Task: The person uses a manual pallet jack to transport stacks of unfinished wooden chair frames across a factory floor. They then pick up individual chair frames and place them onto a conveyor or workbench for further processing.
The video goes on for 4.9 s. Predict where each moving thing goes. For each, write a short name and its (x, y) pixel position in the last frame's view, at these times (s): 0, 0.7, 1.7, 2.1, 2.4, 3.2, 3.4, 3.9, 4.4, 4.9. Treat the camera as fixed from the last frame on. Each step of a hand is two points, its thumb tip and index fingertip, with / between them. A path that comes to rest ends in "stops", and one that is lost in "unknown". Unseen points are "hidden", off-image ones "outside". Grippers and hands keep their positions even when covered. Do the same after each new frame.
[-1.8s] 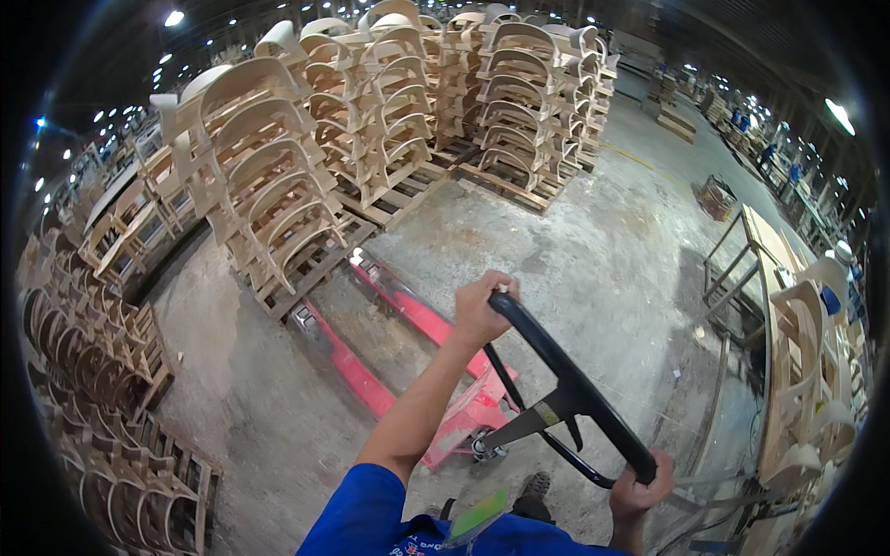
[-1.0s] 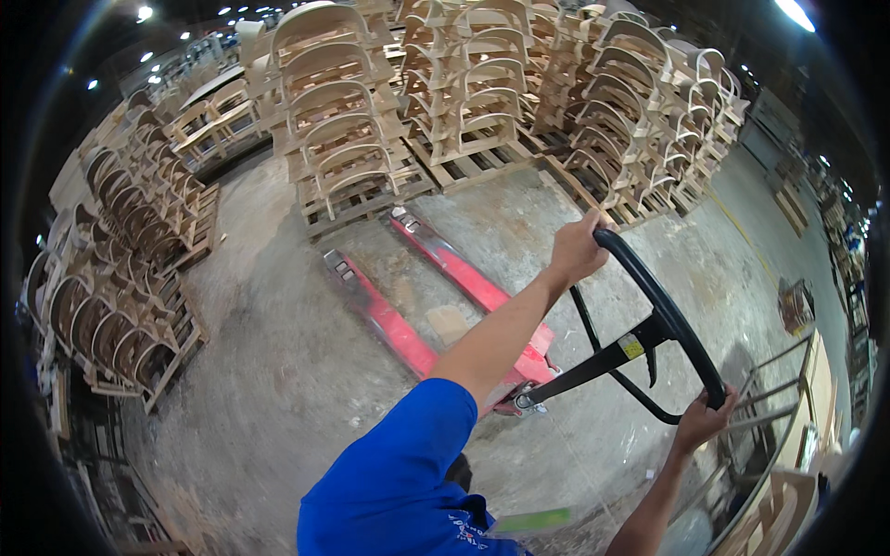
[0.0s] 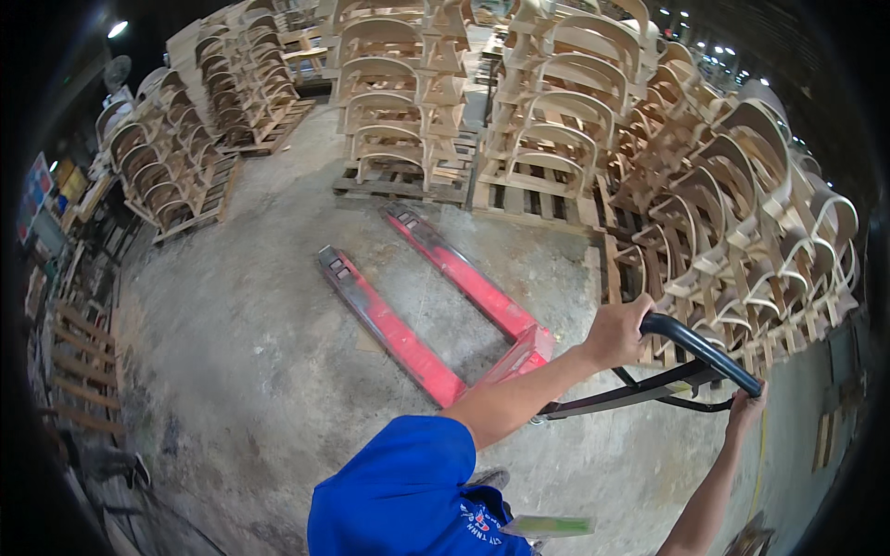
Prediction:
red pallet jack with black handle: (501, 368) (546, 275) (612, 357) (682, 445) (733, 473) (775, 506) (786, 498) (788, 504) (785, 510) (778, 486)
left hand: (649, 328)/(650, 310) (649, 244)/(648, 229) (619, 443)/(618, 442) (635, 535)/(635, 533) (695, 552)/(696, 554) (770, 534)/(773, 532) (771, 535)/(775, 535) (765, 550)/(764, 555) (773, 530)/(771, 539) (789, 477)/(790, 487)
right hand: (747, 380)/(750, 376) (716, 210)/(716, 215) (671, 421)/(674, 406) (702, 499)/(698, 482) (752, 494)/(745, 487) (792, 461)/(795, 459) (795, 457)/(799, 453) (790, 498)/(795, 494) (790, 498)/(795, 494) (806, 400)/(810, 399)

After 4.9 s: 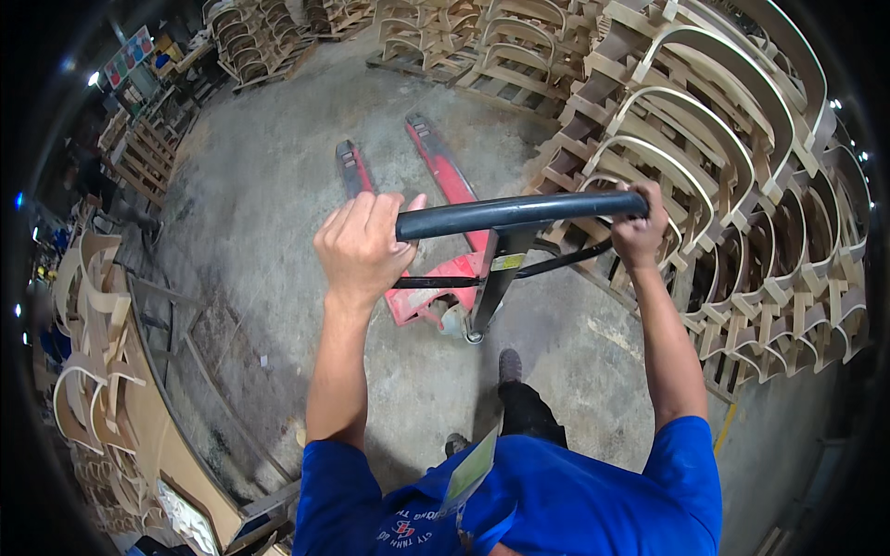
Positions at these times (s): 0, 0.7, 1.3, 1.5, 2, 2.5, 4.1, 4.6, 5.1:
red pallet jack with black handle: (452, 278) (437, 130) (417, 87) (423, 76) (414, 53) (384, 34) (320, 23) (326, 19) (347, 13)
left hand: (414, 203)/(391, 208) (343, 67)/(335, 74) (433, 6)/(427, 5) outside outside outside outside (301, 35)/(305, 36) (321, 42)/(327, 43)
right hand: (615, 189)/(626, 189) (498, 100)/(498, 88) (544, 32)/(551, 25) (541, 16)/(550, 12) outside outside outside (370, 8)/(371, 6) (391, 10)/(397, 10)

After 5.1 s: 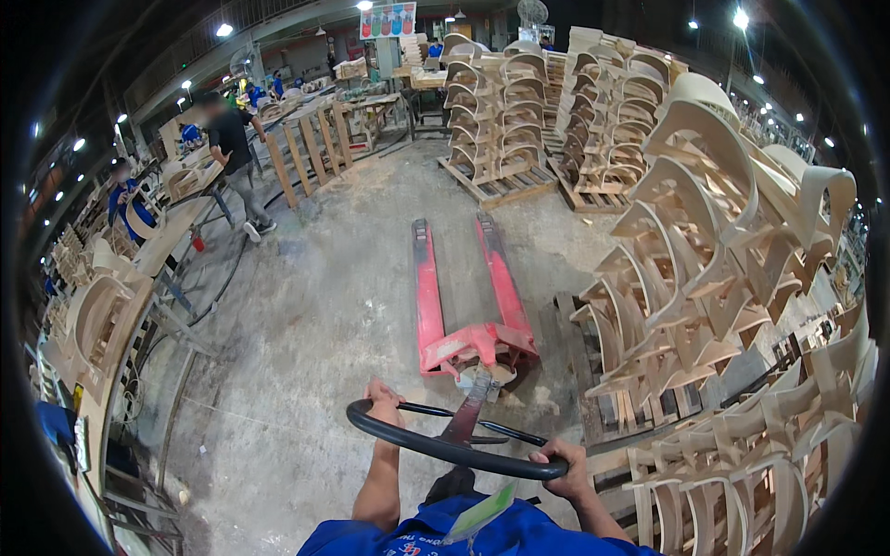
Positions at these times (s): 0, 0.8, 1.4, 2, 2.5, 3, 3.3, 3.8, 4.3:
red pallet jack with black handle: (478, 347) (424, 355) (463, 348) (519, 296) (495, 250) (446, 215) (418, 204) (373, 186) (331, 171)
left hand: (374, 375)/(383, 387) (418, 267)/(419, 280) (510, 253)/(509, 272) (531, 283)/(533, 274) (551, 262)/(549, 254) (439, 232)/(435, 232) (359, 214)/(360, 216) (291, 188)/(291, 189) (261, 169)/(263, 171)
right hand: (533, 454)/(543, 461) (409, 424)/(423, 427) (585, 404)/(596, 403) (651, 249)/(660, 240) (555, 180)/(564, 178) (472, 163)/(480, 154) (421, 156)/(431, 149) (357, 145)/(366, 141) (325, 140)/(331, 135)

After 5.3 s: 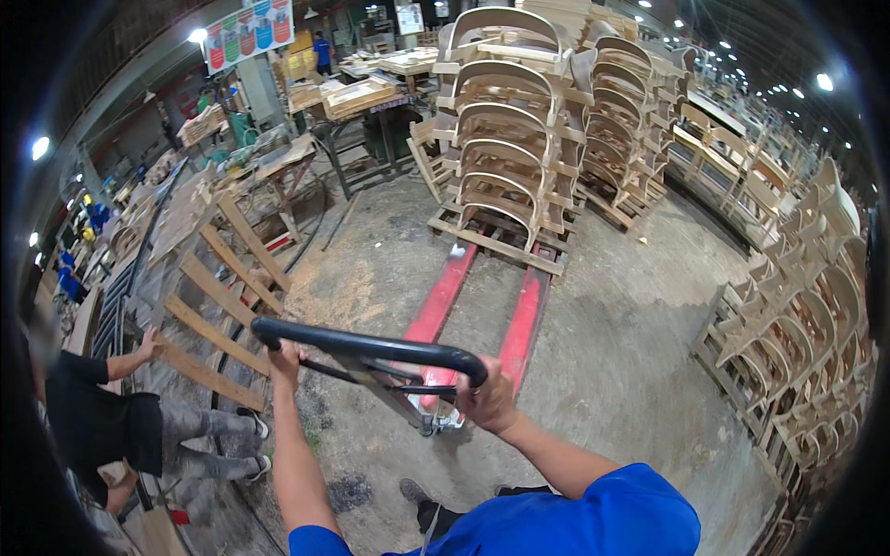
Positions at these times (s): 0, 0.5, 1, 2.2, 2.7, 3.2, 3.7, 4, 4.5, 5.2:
red pallet jack with black handle: (448, 375) (418, 310) (401, 269) (434, 265) (394, 262) (383, 264) (416, 263) (401, 263) (406, 265) (415, 268)
pallet stacked with wooden chair frames: (512, 142) (512, 142) (512, 142) (462, 130) (420, 133) (405, 131) (443, 133) (427, 144) (433, 136) (443, 126)
left hand: (286, 330)/(292, 340) (357, 227)/(363, 230) (338, 294)/(340, 296) (336, 368)/(332, 356) (351, 324)/(350, 320) (352, 359)/(352, 355) (350, 418)/(348, 411) (358, 344)/(353, 339) (352, 365)/(349, 357) (360, 339)/(356, 332)
right hand: (459, 377)/(476, 354) (506, 245)/(519, 236) (473, 354)/(480, 353) (405, 390)/(408, 385) (428, 350)/(430, 340) (431, 385)/(437, 379) (418, 441)/(419, 434) (431, 364)/(432, 358) (421, 391)/(426, 381) (430, 365)/(437, 355)

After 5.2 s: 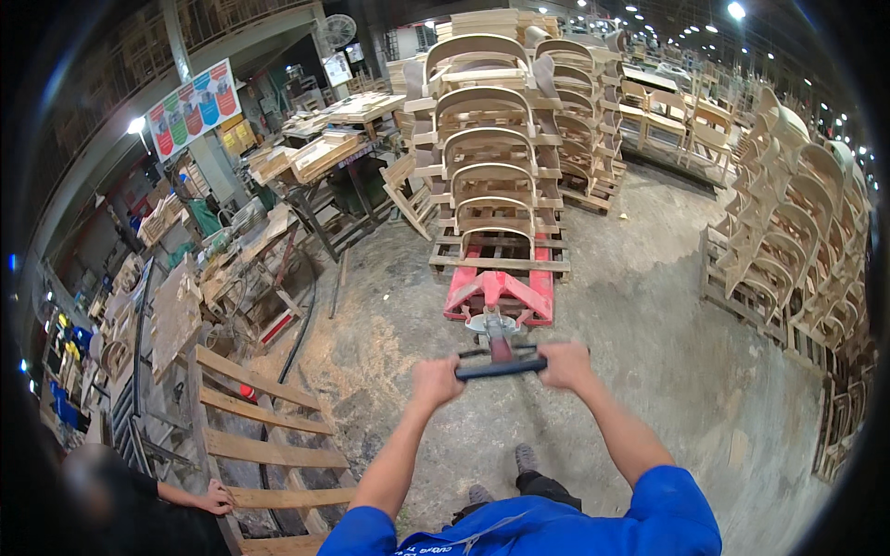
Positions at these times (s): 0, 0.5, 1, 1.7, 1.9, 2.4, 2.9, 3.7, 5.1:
red pallet jack with black handle: (498, 295) (528, 288) (574, 292) (660, 330) (689, 335) (760, 371) (827, 399) (848, 398) hidden
pallet stacked with wooden chair frames: (489, 156) (520, 141) (571, 157) (659, 193) (687, 196) (771, 255) (846, 314) (853, 332) (854, 355)
left hand: (464, 382)/(455, 377) (488, 457)/(482, 447) (578, 445)/(563, 443) (690, 428)/(677, 431) (725, 417)/(715, 422) (776, 461)/(769, 468) unknown
right hand: (544, 376)/(545, 366) (561, 445)/(557, 434) (619, 416)/(613, 409) (706, 385)/(699, 385) (731, 374)/(726, 373) (784, 420)/(782, 417) (834, 428)/(832, 423) unknown

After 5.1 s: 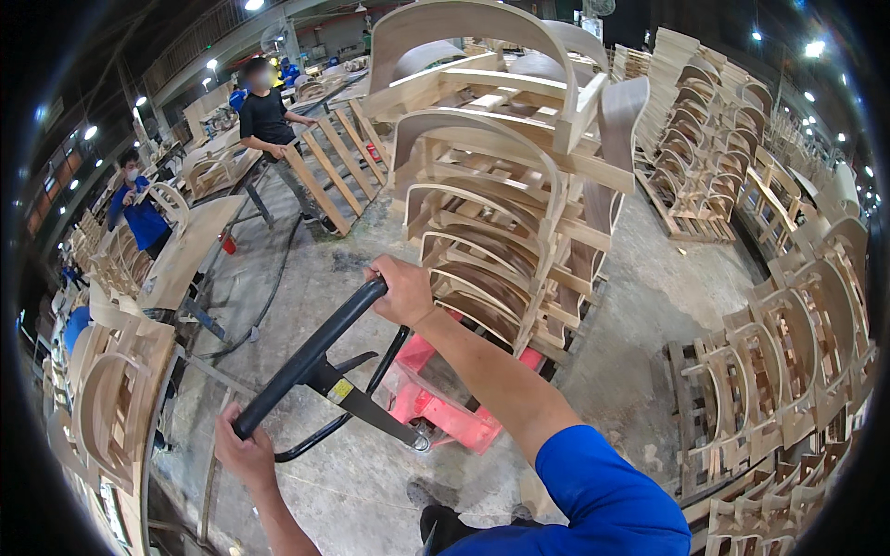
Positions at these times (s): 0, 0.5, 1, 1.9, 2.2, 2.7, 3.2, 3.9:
red pallet jack with black handle: (431, 406) (353, 333) (347, 268) (370, 181) (385, 167) (401, 146) (426, 142) (442, 130)
pallet stacked with wooden chair frames: (508, 188) (450, 158) (449, 152) (456, 112) (466, 105) (478, 95) (501, 97) (499, 93)
left hand: (245, 421)/(234, 407) (208, 289)/(205, 275) (233, 204)/(236, 194) (328, 120)/(331, 116) (359, 109)/(362, 106) (395, 100)/(398, 96) (426, 94)/(429, 92) (471, 99)/(470, 101)
right hand: (371, 283)/(374, 272) (325, 238)/(323, 223) (320, 186)/(319, 176) (369, 130)/(368, 121) (389, 121)/(389, 113) (416, 110)/(417, 102) (433, 106)/(434, 100) (439, 112)/(442, 105)

